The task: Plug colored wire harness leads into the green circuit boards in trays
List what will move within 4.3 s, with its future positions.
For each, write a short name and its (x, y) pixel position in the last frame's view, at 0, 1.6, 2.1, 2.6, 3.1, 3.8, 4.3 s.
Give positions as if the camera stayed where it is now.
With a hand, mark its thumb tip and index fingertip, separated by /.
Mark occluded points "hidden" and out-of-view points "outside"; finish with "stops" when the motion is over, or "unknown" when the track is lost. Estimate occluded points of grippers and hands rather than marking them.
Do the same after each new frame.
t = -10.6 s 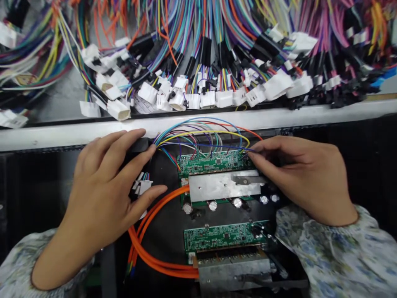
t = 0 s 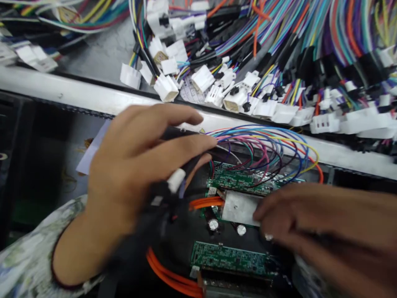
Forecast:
pink and purple wire harness: (226, 147) (235, 133) (235, 133) (235, 133) (235, 133) hidden hidden
left hand: (210, 159)/(215, 148) (215, 179)/(194, 148) (226, 186)/(197, 152) (203, 170)/(196, 155) (209, 184)/(200, 166) unknown
right hand: (259, 211)/(257, 212) (343, 203)/(341, 193) outside outside unknown

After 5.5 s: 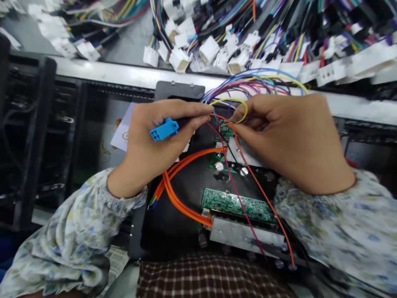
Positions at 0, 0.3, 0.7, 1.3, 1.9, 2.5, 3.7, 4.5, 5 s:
wire harness with blue connector: (208, 118) (207, 117) (208, 118) (206, 116) (200, 111) (201, 109) (206, 99) (215, 99) (218, 100)
left hand: (207, 118)/(215, 110) (208, 119)/(215, 111) (209, 119)/(214, 112) (208, 115)/(211, 107) (201, 103)/(206, 97) (206, 109)/(202, 90) unknown
right hand: (229, 125)/(233, 127) (230, 125)/(234, 127) (230, 124)/(233, 127) (243, 141)/(242, 139) (370, 144)/(345, 147) (346, 147)/(327, 151) (369, 149)/(371, 149) (323, 150)/(323, 149) (270, 201)/(276, 209)

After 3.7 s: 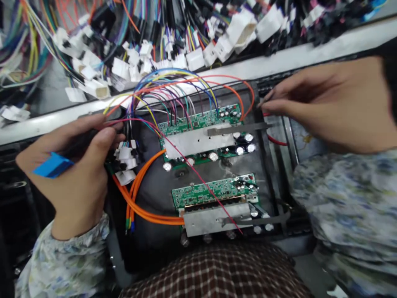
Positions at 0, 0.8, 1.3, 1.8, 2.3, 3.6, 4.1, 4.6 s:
wire harness with blue connector: (124, 118) (129, 115) (127, 117) (141, 100) (140, 100) (149, 115) stops
wire harness with large white and yellow connector: hidden hidden hidden hidden hidden outside outside (161, 234)
right hand: (265, 105)/(272, 103) (247, 118)/(250, 116) (213, 183)/(226, 187) unknown

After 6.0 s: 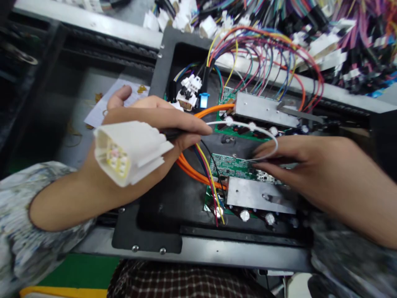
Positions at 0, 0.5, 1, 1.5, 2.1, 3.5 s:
wire harness with large white and yellow connector: (164, 142) (184, 128) (186, 129) (188, 130) (170, 130) (168, 118)
left hand: (197, 130)/(205, 135) (188, 123)/(195, 124) (189, 127)/(196, 123) (190, 127)/(194, 126) (194, 123)/(194, 121) (192, 119)/(193, 108)
right hand: (253, 162)/(251, 164) (226, 163)/(223, 166) (224, 162)/(221, 166) (226, 163)/(222, 168) (220, 161)/(216, 166) (221, 190)/(218, 188)

